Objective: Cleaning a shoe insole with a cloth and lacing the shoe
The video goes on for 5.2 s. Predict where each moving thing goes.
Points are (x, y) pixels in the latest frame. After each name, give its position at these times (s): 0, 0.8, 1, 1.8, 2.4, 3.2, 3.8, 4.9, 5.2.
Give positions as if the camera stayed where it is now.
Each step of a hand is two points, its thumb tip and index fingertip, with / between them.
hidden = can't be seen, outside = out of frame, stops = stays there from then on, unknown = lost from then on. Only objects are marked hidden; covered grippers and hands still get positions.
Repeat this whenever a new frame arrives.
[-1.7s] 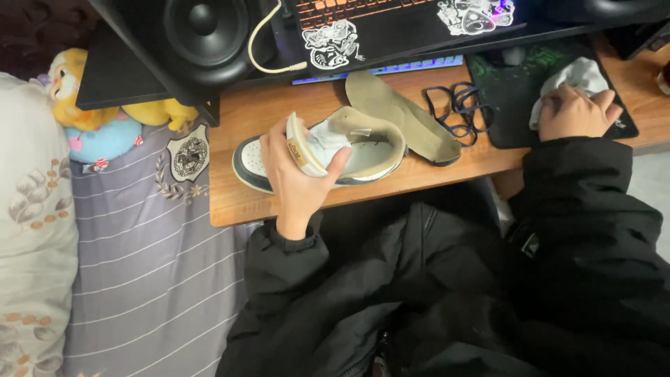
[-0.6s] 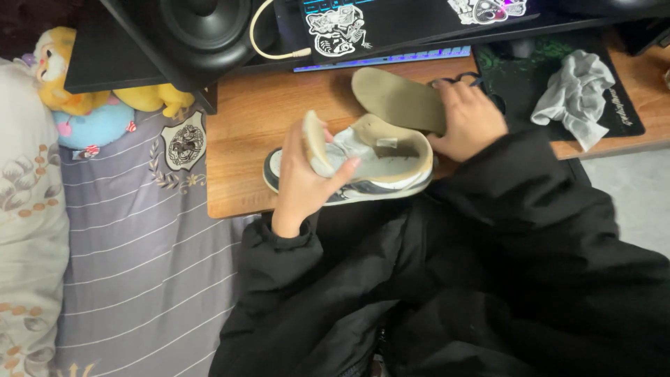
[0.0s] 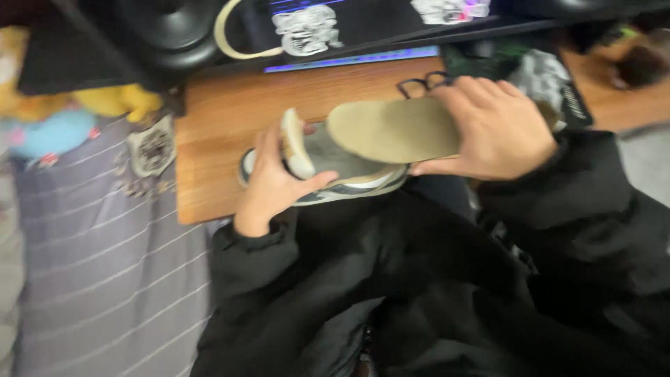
olive insole: (424, 130) (375, 136) (363, 137) (352, 147) hidden hidden hidden (342, 163) (340, 162)
right hand: (415, 177)/(432, 93) (384, 172)/(373, 115) (369, 174)/(360, 118) (366, 177)/(372, 134) (326, 161)/(320, 145) (308, 155)/(299, 141) (327, 166)/(322, 150) (367, 177)/(370, 173) (364, 175)/(372, 172)

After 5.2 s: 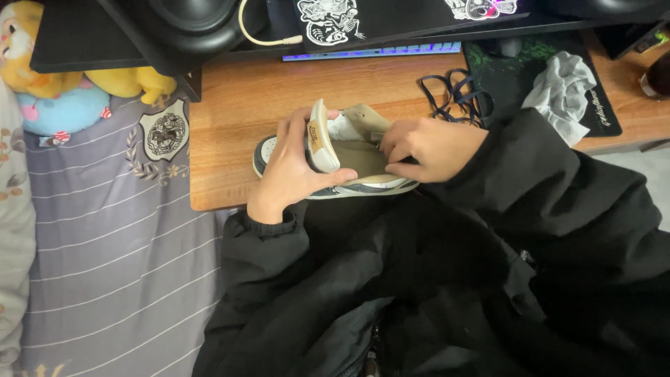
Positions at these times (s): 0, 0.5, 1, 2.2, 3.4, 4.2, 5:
olive insole: (361, 158) (367, 141) (369, 152) (371, 144) (382, 145) (368, 151) hidden
right hand: (381, 173)/(390, 170) (390, 143)/(396, 133) (406, 175)/(389, 136) (424, 155)/(379, 104) (404, 171)/(409, 123) (384, 170)/(386, 127) (339, 159)/(330, 143)

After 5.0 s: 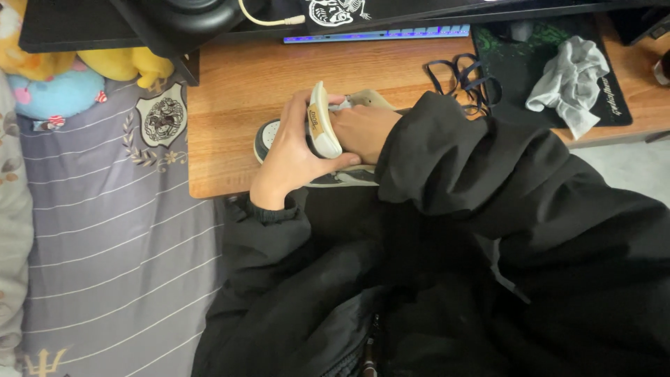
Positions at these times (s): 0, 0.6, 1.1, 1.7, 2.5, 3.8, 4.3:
right hand: (339, 147)/(331, 131) (334, 149)/(321, 134) (396, 143)/(401, 117) (392, 131)/(404, 122) (404, 160)/(411, 153) (404, 196)/(410, 172) (404, 190)/(404, 172)

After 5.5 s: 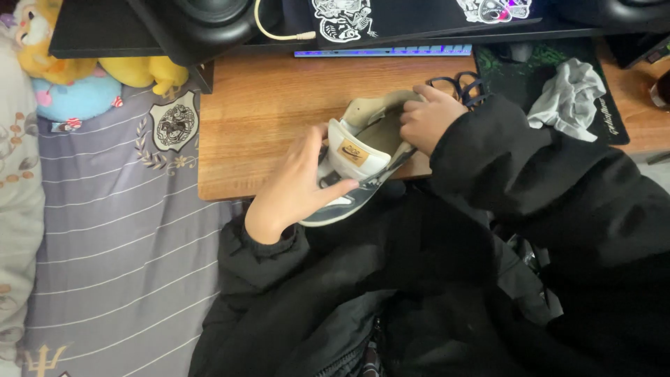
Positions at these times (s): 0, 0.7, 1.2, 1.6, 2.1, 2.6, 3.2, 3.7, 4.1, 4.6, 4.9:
white and dark gray sneaker: (358, 157) (355, 163) (356, 163) (354, 162) (358, 156) (360, 156) (364, 156) (361, 160) (363, 159) (358, 153) (351, 145)
olive insole: (383, 132) (357, 113) (356, 113) (354, 110) (352, 104) (355, 98) (360, 94) (362, 101) (363, 102) (322, 104) (312, 103)
left hand: (354, 188)/(333, 135) (348, 178)/(325, 159) (362, 182)/(345, 147) (362, 180)/(347, 141) (368, 177)/(342, 141) (353, 147)/(327, 100) (342, 138)/(340, 115) (320, 140)/(313, 114) (338, 133)/(328, 114) (345, 137)/(336, 138) (372, 149)/(367, 150)
right hand: (412, 118)/(418, 128) (378, 114)/(378, 115) (379, 123)/(370, 117) (372, 117)/(370, 120) (364, 118)/(361, 115) (380, 165)/(354, 123) (359, 156)/(348, 111) (339, 171)/(336, 133) (344, 167)/(344, 137) (351, 141)/(346, 92) (362, 130)/(347, 108)

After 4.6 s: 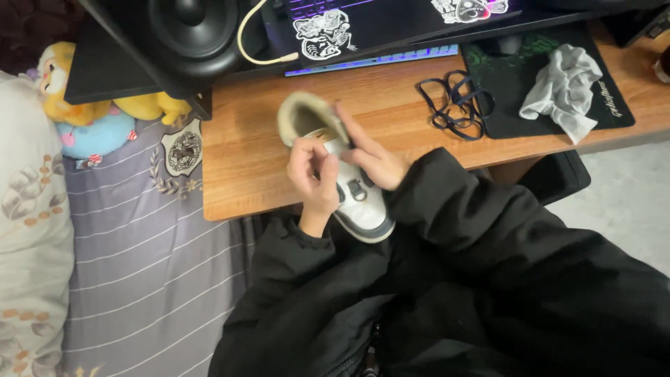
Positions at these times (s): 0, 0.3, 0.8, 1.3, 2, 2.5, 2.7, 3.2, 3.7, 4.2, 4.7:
white and dark gray sneaker: (338, 168) (328, 160) (333, 136) (348, 134) (354, 161) stops
olive insole: (309, 120) (298, 121) (290, 106) (290, 105) (294, 114) stops
dark shoelace: (454, 104) (454, 104) (450, 101) (461, 102) (451, 124) (466, 142) (474, 147) (483, 156) (485, 151) (499, 162) (501, 171)
light gray cloth: (563, 90) (563, 90) (563, 90) (563, 90) (563, 90) (551, 74) (558, 64) (379, 172) (383, 158) (402, 173) (397, 181)
left hand: (333, 151)/(325, 152) (360, 159)/(356, 161) (361, 128)/(348, 141) (375, 141)/(369, 138) (388, 154)/(390, 152) (382, 150)/(388, 149) (388, 151)/(395, 150) (419, 177)/(415, 178) (426, 177)/(417, 174) (418, 179)/(405, 174) (395, 172)/(399, 176)
right hand: (343, 152)/(334, 106) (352, 141)/(337, 120) (462, 111)/(471, 105) (479, 91)/(486, 90) (405, 151)/(408, 130) (541, 92)/(537, 84) (582, 79)/(573, 72) (418, 180)/(399, 146) (413, 158)/(398, 154) (425, 156)/(415, 175) (403, 171)/(386, 169)

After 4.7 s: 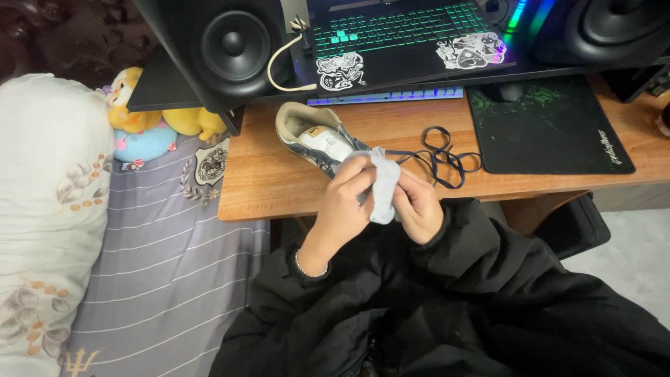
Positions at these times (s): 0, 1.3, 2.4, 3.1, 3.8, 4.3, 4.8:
light gray cloth: (380, 185) (389, 189) (394, 197) (390, 199) (386, 195) (374, 213) (383, 201)
left hand: (379, 177)/(381, 181) (385, 178)/(386, 174) (385, 176)/(385, 173) (384, 174)/(385, 169) (383, 173)/(380, 171) (364, 153)/(356, 142) (386, 173)/(376, 177)
right hand: (391, 183)/(378, 182) (389, 185)/(386, 178) (384, 184)/(388, 170) (381, 188)/(377, 165) (388, 182)/(385, 175) (377, 203)/(376, 203) (379, 185)/(378, 184)

